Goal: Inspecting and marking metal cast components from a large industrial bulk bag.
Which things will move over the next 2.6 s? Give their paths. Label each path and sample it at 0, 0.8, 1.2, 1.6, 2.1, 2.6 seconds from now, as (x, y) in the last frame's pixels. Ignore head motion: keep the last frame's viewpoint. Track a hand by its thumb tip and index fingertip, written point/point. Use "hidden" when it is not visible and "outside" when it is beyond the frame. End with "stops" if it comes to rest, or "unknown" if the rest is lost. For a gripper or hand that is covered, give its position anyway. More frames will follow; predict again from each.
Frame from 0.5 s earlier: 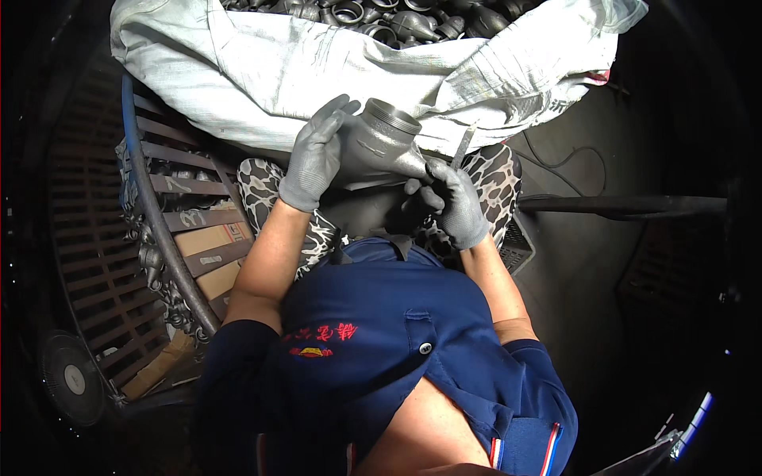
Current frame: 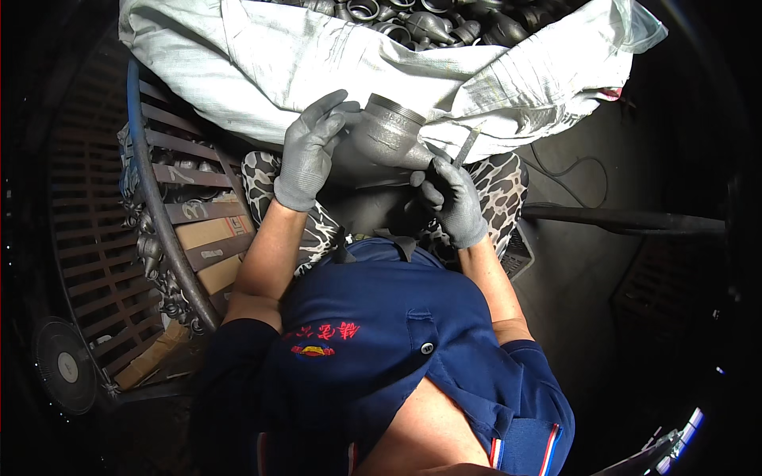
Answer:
gray cast metal pipe fitting: (385, 134) (373, 141) stops
left hand: (338, 115)/(344, 97) (330, 110)/(341, 110) (331, 111)/(348, 113) (332, 116)/(346, 127) (330, 114)/(348, 122) (333, 112)/(343, 128)
right hand: (444, 155)/(420, 147) (433, 155)/(416, 148) (444, 148)/(419, 167) (441, 150)/(421, 155) (438, 151)/(424, 173) (444, 150)/(415, 180)

